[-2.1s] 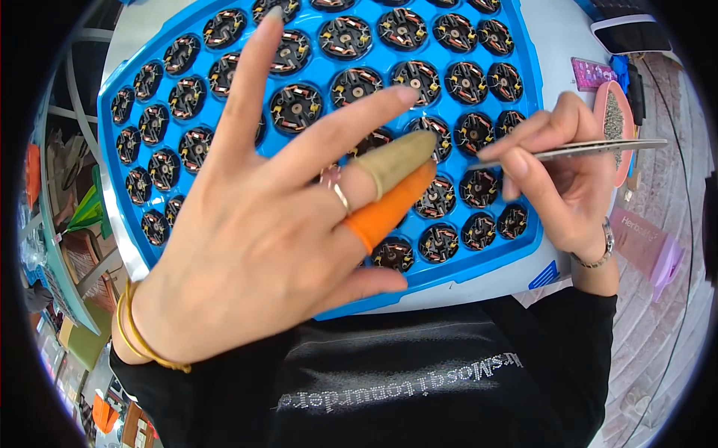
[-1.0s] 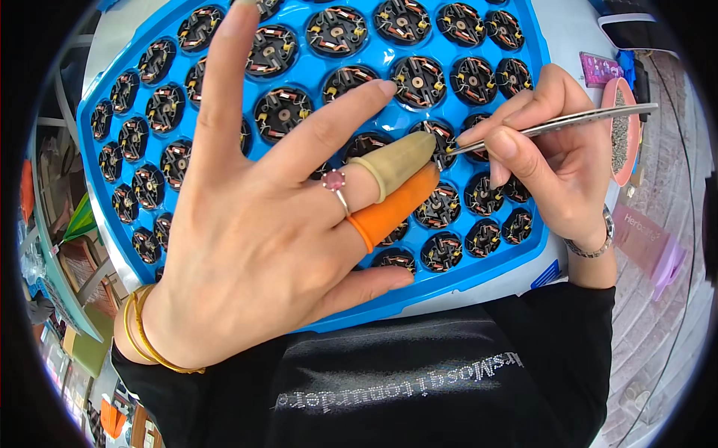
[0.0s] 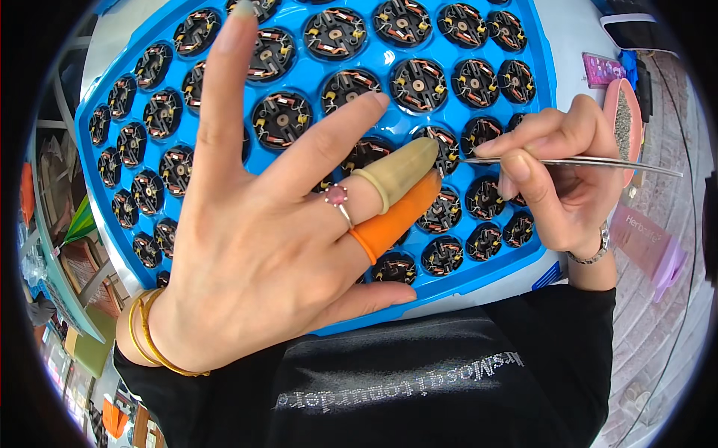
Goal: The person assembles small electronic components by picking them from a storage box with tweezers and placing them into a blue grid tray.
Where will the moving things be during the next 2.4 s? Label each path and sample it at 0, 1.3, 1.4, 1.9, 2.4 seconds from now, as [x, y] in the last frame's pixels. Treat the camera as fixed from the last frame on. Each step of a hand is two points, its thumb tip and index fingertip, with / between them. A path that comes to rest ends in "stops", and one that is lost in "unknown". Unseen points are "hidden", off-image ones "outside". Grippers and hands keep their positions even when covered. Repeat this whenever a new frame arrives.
metal tweezers: [574, 161] [573, 81] [572, 79] [554, 70] [579, 119]
left hand: [421, 294]/[415, 187] [403, 261]/[395, 134] [400, 261]/[398, 133] [385, 243]/[375, 124] [420, 264]/[419, 135]
right hand: [508, 161]/[536, 155] [510, 75]/[531, 79] [508, 76]/[528, 80] [498, 83]/[502, 78] [511, 112]/[539, 116]

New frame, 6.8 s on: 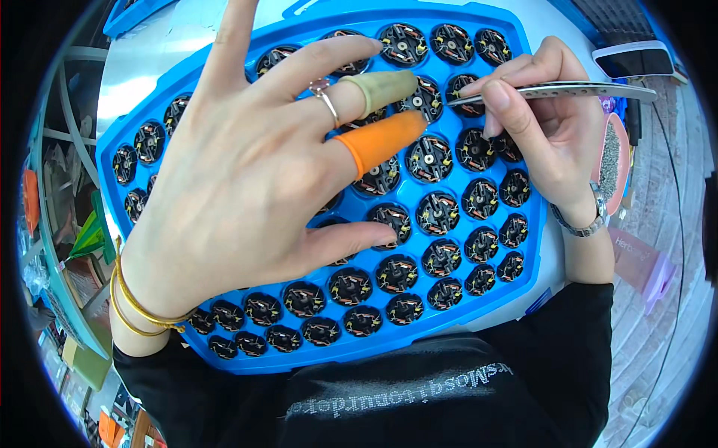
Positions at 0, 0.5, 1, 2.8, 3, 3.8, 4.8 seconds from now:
metal tweezers: [553, 90] [549, 91] [533, 73] [537, 102] [549, 96] [536, 145] [530, 159]
right hand: [493, 91]/[505, 88] [484, 93]/[499, 90] [478, 84]/[484, 80] [468, 120]/[491, 111] [483, 106]/[507, 95] [471, 125]/[491, 117] [464, 126]/[493, 120]

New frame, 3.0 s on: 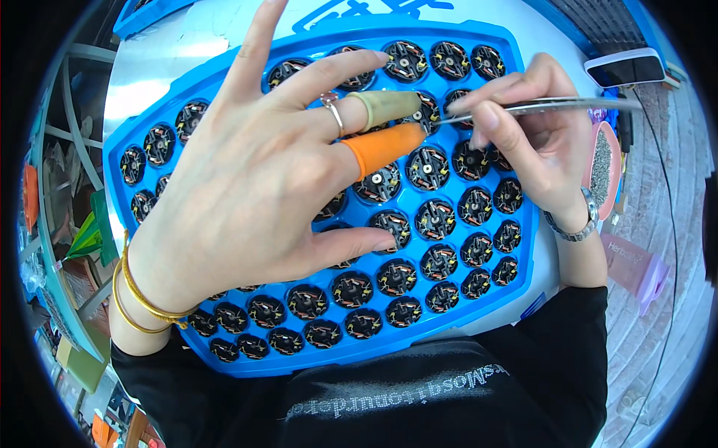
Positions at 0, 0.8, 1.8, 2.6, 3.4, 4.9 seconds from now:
metal tweezers: [538, 105] [526, 152] [520, 166] [514, 137] [537, 105] [534, 124]
right hand: [475, 115]/[499, 105] [464, 134]/[483, 126] [458, 135]/[485, 129] [478, 130]/[503, 122] [480, 108]/[494, 101] [475, 120]/[482, 113]

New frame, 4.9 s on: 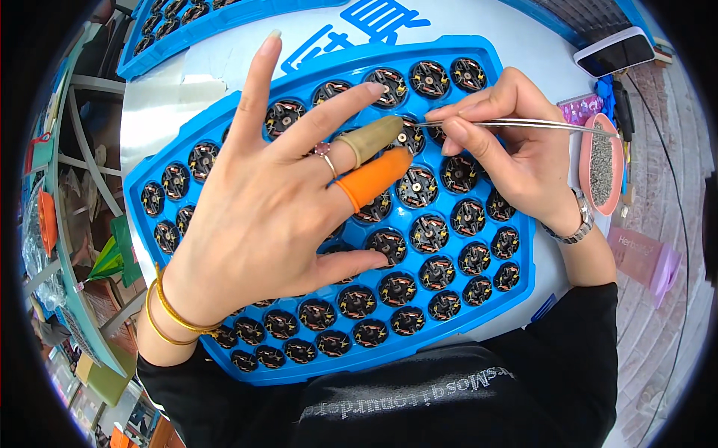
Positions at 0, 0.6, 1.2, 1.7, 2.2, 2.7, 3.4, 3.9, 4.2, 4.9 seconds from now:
metal tweezers: [514, 122] [519, 119] [519, 96] [550, 137] [487, 67] [495, 78] [499, 84] [502, 77] [537, 107] [510, 61]
left hand: [373, 261]/[379, 169] [404, 274]/[403, 164] [380, 287]/[386, 156] [371, 275]/[357, 184] [409, 271]/[382, 162] [403, 265]/[385, 166] [405, 263]/[387, 162] [394, 263]/[376, 158] [368, 254]/[367, 170] [361, 178]/[361, 99]
right hand: [453, 127]/[461, 119] [457, 127]/[471, 119] [475, 107]/[477, 100] [491, 148]/[500, 135] [441, 88]/[451, 87] [442, 98]/[449, 88] [447, 102]/[457, 94] [455, 94]/[459, 88] [483, 128]/[489, 116] [449, 83]/[466, 76]

